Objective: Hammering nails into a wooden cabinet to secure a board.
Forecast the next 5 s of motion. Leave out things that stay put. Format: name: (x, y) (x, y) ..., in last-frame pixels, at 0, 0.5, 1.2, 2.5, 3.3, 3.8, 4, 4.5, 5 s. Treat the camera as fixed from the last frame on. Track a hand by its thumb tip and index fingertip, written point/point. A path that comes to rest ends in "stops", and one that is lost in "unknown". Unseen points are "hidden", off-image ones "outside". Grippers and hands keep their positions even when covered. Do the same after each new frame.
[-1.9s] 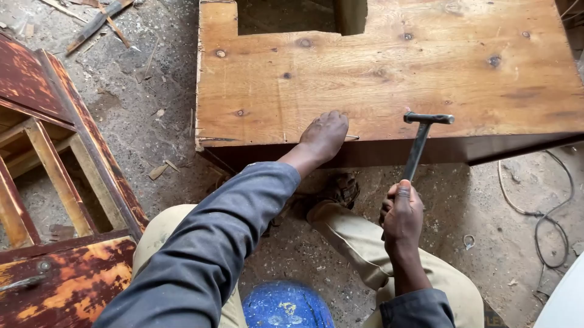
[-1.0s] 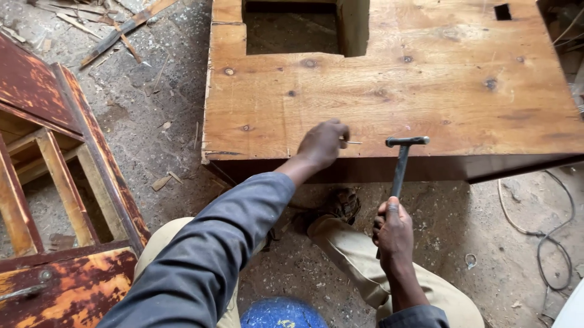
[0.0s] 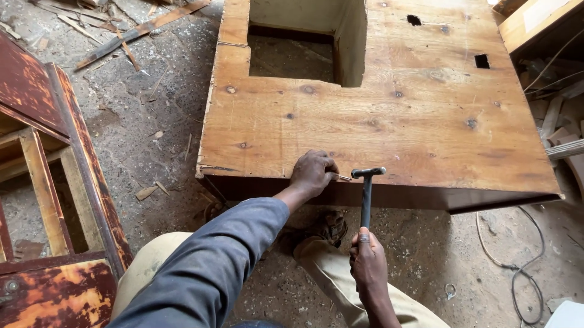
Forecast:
T-shaped metal hammer: (366, 208) (365, 208) (388, 211) (375, 207) (363, 215) (386, 208) (381, 206) (370, 206) (382, 211)
right hand: (364, 227)/(352, 244) (363, 229)/(350, 244) (372, 239)/(360, 251) (374, 227)/(359, 241) (358, 234)/(354, 251) (383, 229)/(367, 240) (376, 227)/(362, 241) (367, 227)/(355, 244) (366, 238)/(363, 232)

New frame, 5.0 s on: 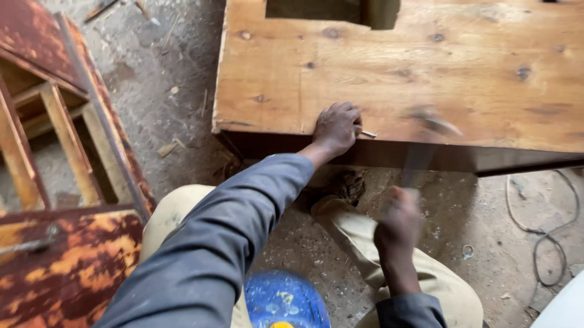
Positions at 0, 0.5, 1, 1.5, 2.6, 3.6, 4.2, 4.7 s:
T-shaped metal hammer: (413, 169) (438, 164) (569, 185) (502, 177) (423, 168) (421, 221) (431, 214) (444, 195)
long steel nail: (366, 134) (369, 136) (385, 108) (400, 133) (400, 130) (417, 117) (445, 132) (446, 132)
left hand: (363, 128)/(358, 128) (364, 129)/(359, 127) (380, 102)/(376, 112) (396, 130)/(393, 130) (396, 127)/(393, 127) (415, 112)/(404, 114) (439, 128)/(436, 126) (440, 129)/(435, 127)
right hand: (393, 196)/(390, 190) (427, 184)/(407, 196) (550, 208)/(516, 221) (493, 196)/(471, 211) (418, 190)/(404, 205) (416, 238)/(403, 250) (424, 231)/(412, 242) (438, 213)/(423, 224)

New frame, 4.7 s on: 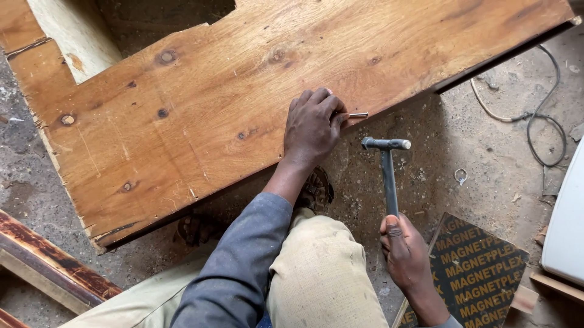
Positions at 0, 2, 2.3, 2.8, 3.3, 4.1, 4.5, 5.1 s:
T-shaped metal hammer: (390, 189) outside outside (532, 148) (498, 141) (457, 131) (452, 125) (519, 127)
long steel nail: (356, 116) (310, 66) (341, 82) (411, 88) (411, 85) (407, 87) stops
left hand: (348, 115)/(341, 115) (302, 73)/(304, 80) (331, 88)/(333, 85) (402, 85)/(401, 85) (402, 86)/(401, 85) (395, 86)/(397, 86) stops
right hand: (390, 217)/(381, 234) outside outside/(537, 215) (525, 175)/(492, 198) (495, 169)/(474, 195) (454, 158)/(434, 181) (447, 153)/(427, 175) (483, 156)/(454, 169)

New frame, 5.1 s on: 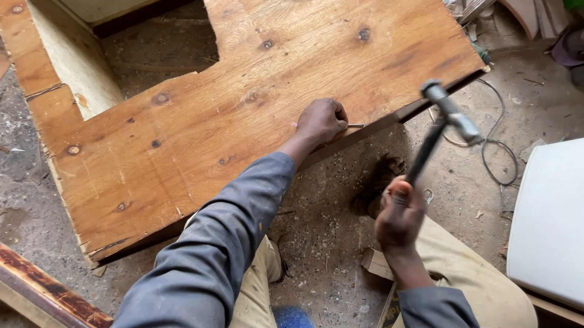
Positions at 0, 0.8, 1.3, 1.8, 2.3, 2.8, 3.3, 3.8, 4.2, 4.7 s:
T-shaped metal hammer: (422, 157) (454, 141) (451, 151) (430, 150) (416, 135) (409, 140) (421, 140) (583, 74) outside (500, 133)
long steel nail: (353, 126) (368, 112) (387, 109) (386, 110) (383, 110) (383, 110) (383, 106) (387, 97) (386, 109) (383, 112)
left hand: (346, 124)/(347, 123) (357, 113)/(354, 113) (379, 109)/(376, 111) (376, 109)/(374, 110) (375, 109)/(374, 110) (375, 109)/(376, 109) (373, 107)/(373, 108) (374, 98)/(376, 98) (379, 107)/(377, 106) (378, 111)/(376, 108)
right hand: (400, 178)/(384, 189) (447, 162)/(421, 178) (447, 169)/(426, 184) (426, 168)/(410, 185) (413, 155)/(401, 175) (410, 158)/(398, 177) (414, 159)/(404, 180) (567, 105)/(522, 132) (581, 115)/(537, 132) (498, 156)/(475, 178)

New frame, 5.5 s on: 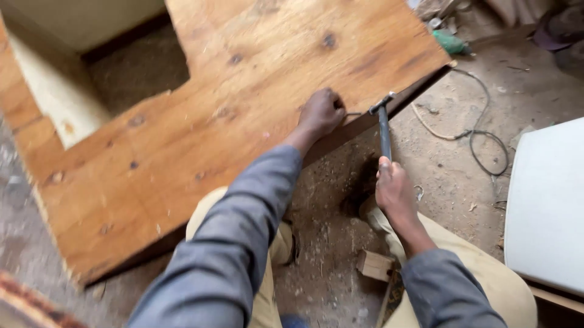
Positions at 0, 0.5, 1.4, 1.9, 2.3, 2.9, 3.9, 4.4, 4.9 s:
T-shaped metal hammer: (385, 141) (525, 78) (425, 126) (484, 130) (479, 137) (446, 187) (455, 187) (453, 177) (458, 81)
long steel nail: (351, 114) (359, 100) (382, 94) (382, 94) (379, 98) (382, 92) (433, 62) stops
left hand: (342, 112)/(340, 113) (335, 102)/(346, 104) (373, 91)/(373, 92) (375, 91)/(373, 91) (371, 91)/(371, 91) (373, 87)/(373, 90) (424, 60)/(423, 63) (430, 59)/(429, 61) (432, 58)/(429, 59)
right hand: (383, 157)/(379, 179) (515, 98)/(487, 126) (426, 146)/(419, 165) (459, 147)/(450, 160) (452, 162)/(449, 169) (438, 203)/(425, 219) (447, 203)/(434, 216) (448, 194)/(435, 206) (457, 97)/(446, 120)

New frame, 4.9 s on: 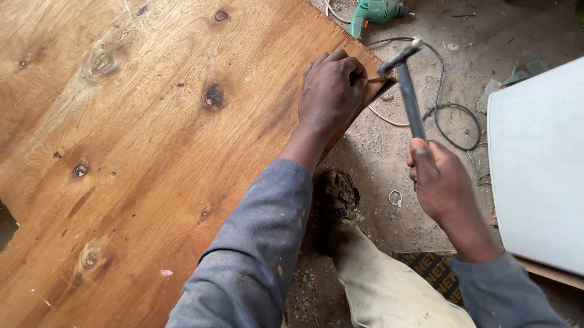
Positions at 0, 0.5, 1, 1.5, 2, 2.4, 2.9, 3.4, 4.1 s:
T-shaped metal hammer: (412, 111) (438, 113) (474, 150) (467, 160) (459, 159) (460, 161) (446, 158) (443, 154) (417, 115)
left hand: (366, 78)/(363, 78) (359, 73)/(359, 80) (364, 73)/(361, 80) (355, 70)/(355, 75) (388, 79)/(363, 75) (372, 77)/(362, 75) (369, 72)/(363, 78) (370, 73)/(362, 81) (391, 84)/(360, 84)
right hand: (419, 141)/(410, 168) (438, 164)/(433, 168) (462, 190)/(444, 197) (455, 200)/(435, 208) (447, 198)/(429, 207) (449, 199)/(431, 208) (440, 194)/(423, 206) (438, 188)/(423, 204) (425, 145)/(410, 171)

